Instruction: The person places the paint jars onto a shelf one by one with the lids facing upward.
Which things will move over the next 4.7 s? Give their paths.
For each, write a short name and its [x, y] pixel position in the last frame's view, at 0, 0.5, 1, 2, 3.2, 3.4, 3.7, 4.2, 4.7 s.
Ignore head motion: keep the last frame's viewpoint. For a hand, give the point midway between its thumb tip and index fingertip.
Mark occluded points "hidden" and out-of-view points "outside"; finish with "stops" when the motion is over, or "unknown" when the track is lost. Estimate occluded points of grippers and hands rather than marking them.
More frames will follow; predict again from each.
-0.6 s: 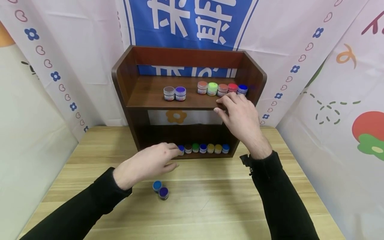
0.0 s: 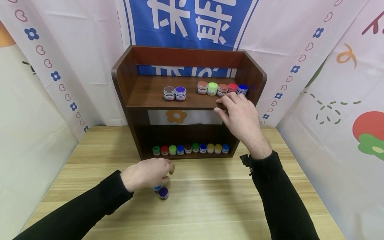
paint jar with light blue lid: [157, 189] hidden hidden [159, 180] [164, 155] [164, 147] [163, 137] [161, 116] [159, 99]
left hand: [165, 178] [158, 184] [157, 186] [157, 183] [164, 158] [163, 148] [161, 139] [158, 116] [155, 97]

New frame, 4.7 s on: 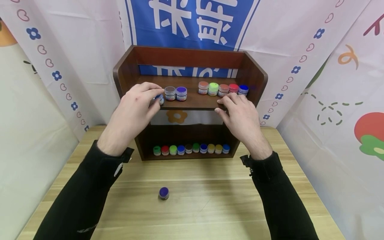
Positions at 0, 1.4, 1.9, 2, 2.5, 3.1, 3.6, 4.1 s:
paint jar with dark purple lid: [164, 193] [164, 193] [164, 193] [164, 193] [164, 193] [164, 193] [166, 192] [168, 186]
left hand: [156, 97] [164, 101] [172, 124] [174, 130] [177, 157] [169, 182] [164, 192] [164, 188]

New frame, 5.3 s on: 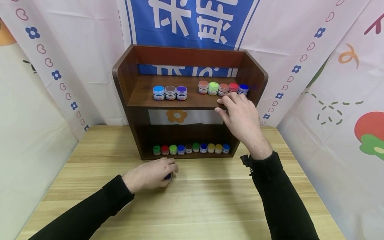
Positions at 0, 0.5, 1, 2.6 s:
paint jar with dark purple lid: [169, 177] [169, 177] [170, 166] [146, 101]
left hand: [168, 178] [167, 178] [168, 170] [144, 100]

